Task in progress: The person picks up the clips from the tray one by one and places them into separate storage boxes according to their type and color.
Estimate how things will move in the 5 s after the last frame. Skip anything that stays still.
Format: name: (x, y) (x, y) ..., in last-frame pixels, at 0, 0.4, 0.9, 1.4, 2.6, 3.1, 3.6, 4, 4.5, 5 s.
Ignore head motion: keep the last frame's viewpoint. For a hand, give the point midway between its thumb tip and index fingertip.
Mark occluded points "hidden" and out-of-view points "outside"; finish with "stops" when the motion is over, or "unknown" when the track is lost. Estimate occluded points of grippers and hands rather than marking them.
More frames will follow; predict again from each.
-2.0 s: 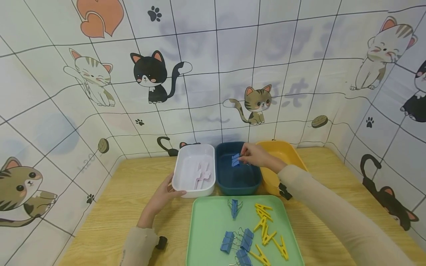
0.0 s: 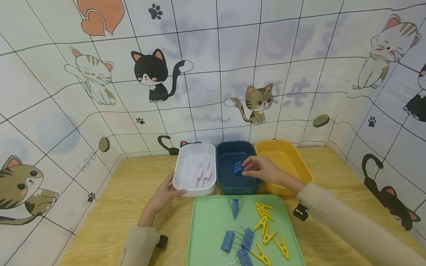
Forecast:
blue binder clip: (236, 208) (236, 208) (236, 208) (236, 208) (235, 208) (235, 207) (234, 205) (234, 201) (234, 195) (235, 188)
right hand: (246, 171) (247, 179) (247, 191) (244, 198) (236, 206) (236, 207) (235, 203) (235, 199) (236, 193) (237, 187)

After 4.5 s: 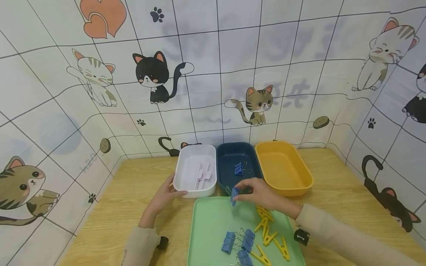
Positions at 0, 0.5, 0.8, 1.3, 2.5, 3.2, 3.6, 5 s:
blue binder clip: (234, 196) (235, 189) (236, 185) (238, 177) (240, 163) (239, 160) (237, 159) (232, 179)
right hand: (236, 194) (238, 188) (239, 183) (241, 176) (243, 162) (241, 160) (240, 158) (242, 162)

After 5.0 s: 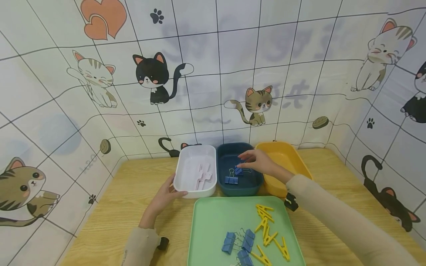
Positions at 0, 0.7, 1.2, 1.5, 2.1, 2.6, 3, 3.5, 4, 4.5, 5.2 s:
right hand: (241, 162) (244, 169) (249, 174) (251, 180) (252, 197) (253, 212) (253, 223) (252, 232) (251, 238) (252, 240) (251, 235)

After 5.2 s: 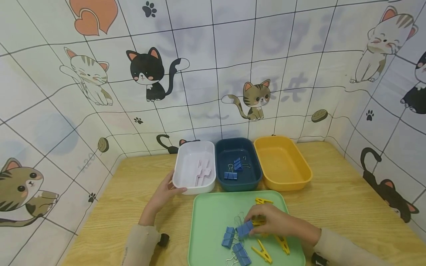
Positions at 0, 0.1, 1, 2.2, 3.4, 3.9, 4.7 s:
blue binder clip: (244, 229) (244, 228) (243, 215) (246, 189) (248, 176) (248, 170) (246, 163)
right hand: (249, 230) (249, 229) (248, 217) (252, 193) (254, 179) (253, 174) (252, 166)

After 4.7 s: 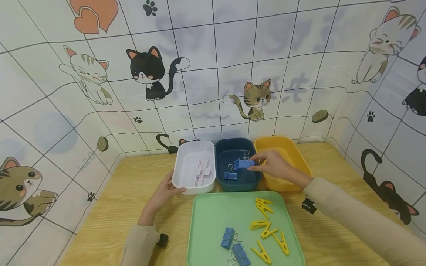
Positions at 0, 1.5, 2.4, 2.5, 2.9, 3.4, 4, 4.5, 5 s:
blue binder clip: (246, 163) (245, 159) (247, 178) stops
right hand: (252, 166) (251, 163) (251, 162) (251, 162) (251, 166) (248, 173) (245, 186) (244, 190) (239, 201)

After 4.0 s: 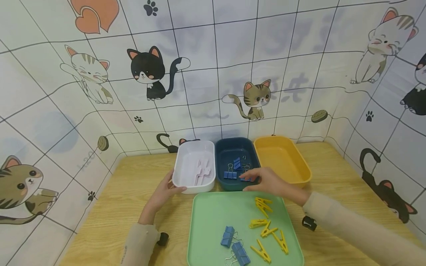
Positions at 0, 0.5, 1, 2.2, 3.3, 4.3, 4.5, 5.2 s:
blue binder clip: (228, 236) (228, 236) (228, 236) (228, 236) (228, 237) (226, 232) (226, 228) (224, 217)
blue binder clip: (241, 253) (241, 253) (241, 253) (241, 253) (241, 253) (239, 250) (238, 247) (236, 241)
right hand: (245, 185) (244, 189) (239, 200) (233, 224) (231, 232) (232, 230) (231, 227) (230, 216)

